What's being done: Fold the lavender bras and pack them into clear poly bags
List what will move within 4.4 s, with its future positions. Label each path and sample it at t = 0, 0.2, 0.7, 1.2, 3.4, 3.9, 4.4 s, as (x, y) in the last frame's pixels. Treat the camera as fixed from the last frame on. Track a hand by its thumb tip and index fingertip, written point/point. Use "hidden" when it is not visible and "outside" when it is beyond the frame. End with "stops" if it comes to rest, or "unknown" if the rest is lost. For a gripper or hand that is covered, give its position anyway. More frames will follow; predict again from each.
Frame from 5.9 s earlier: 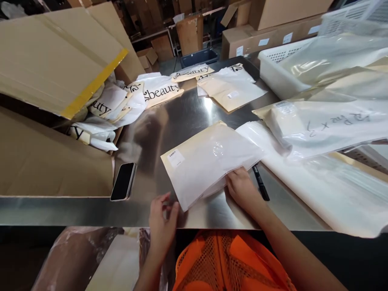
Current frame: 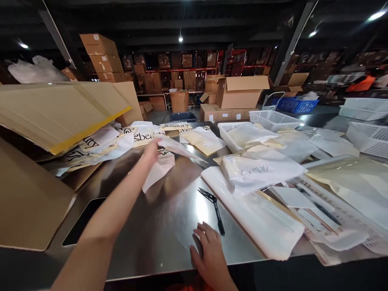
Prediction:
clear poly bag with cream edge and barcode label: (177, 149) (149, 160) (165, 204) (162, 209) (167, 209) (165, 211) (172, 229)
left hand: (161, 137)/(163, 139) (139, 115)/(149, 117) (186, 240)/(179, 256) (191, 227)/(192, 245) (157, 189)/(153, 195) (153, 196)/(149, 203) unknown
right hand: (197, 245)/(193, 233) (199, 226)/(202, 209) (207, 212)/(209, 223) (195, 224)/(201, 236) unknown

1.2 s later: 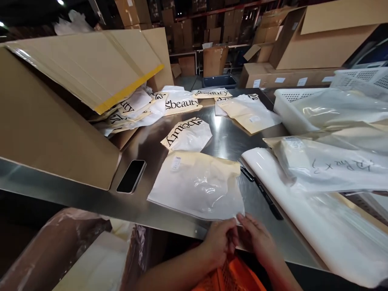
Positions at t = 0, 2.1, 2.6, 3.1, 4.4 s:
clear poly bag with cream edge and barcode label: (199, 186) (210, 191) (208, 193) (212, 210) (212, 210)
lavender bra: hidden hidden hidden (215, 191) (200, 197)
left hand: (233, 213)/(231, 229) (199, 167)/(193, 172) (194, 174)/(190, 180) unknown

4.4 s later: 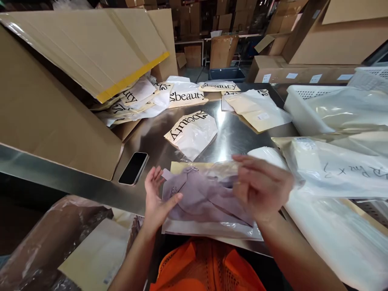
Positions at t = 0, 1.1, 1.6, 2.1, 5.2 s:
lavender bra: (206, 196) (206, 196) (206, 190) hidden (246, 202)
left hand: (178, 189)/(159, 169) (184, 196)/(199, 198) unknown
right hand: (241, 172)/(235, 170) (205, 178)/(196, 168) (229, 159)/(230, 162) unknown

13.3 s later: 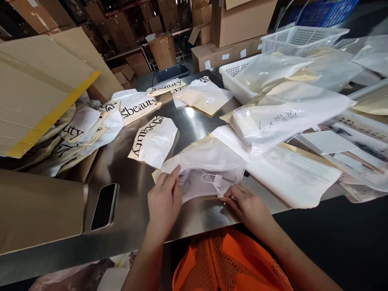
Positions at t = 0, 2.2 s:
clear poly bag with cream edge and barcode label: (203, 166) (200, 196)
left hand: (177, 180)/(180, 167) (207, 263)/(201, 285)

